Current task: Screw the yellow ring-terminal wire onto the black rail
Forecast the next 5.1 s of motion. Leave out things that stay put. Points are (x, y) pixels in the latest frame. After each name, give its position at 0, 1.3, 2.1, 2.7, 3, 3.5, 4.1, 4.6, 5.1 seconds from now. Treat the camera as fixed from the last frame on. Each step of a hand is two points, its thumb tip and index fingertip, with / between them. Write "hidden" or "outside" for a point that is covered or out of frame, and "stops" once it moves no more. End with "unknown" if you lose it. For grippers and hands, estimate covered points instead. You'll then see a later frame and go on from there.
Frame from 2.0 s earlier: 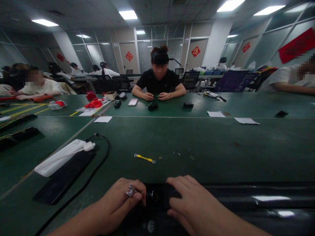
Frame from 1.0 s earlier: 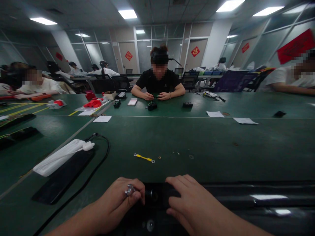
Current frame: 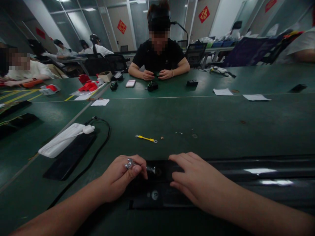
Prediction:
small silver metal wrench: (129, 163) (133, 165) (135, 168) stops
left hand: (142, 166)/(146, 176) (145, 168)/(150, 175) (145, 172)/(151, 177) stops

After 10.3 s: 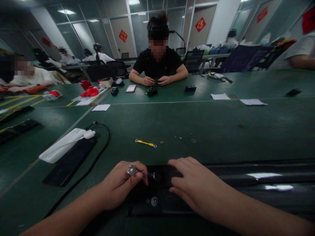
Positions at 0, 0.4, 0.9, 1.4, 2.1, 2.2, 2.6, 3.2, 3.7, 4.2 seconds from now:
small silver metal wrench: (131, 170) (132, 170) (133, 170) (134, 170) (136, 172) (137, 172) (137, 171) (139, 170) (133, 170) (136, 176)
left hand: (141, 174)/(147, 181) (143, 175)/(149, 181) (144, 174)/(150, 180) (145, 173)/(150, 180) (146, 176)/(152, 182) (147, 176)/(152, 181) (147, 175)/(151, 181) (148, 175)/(153, 182) (146, 175)/(150, 180) (148, 182)/(152, 185)

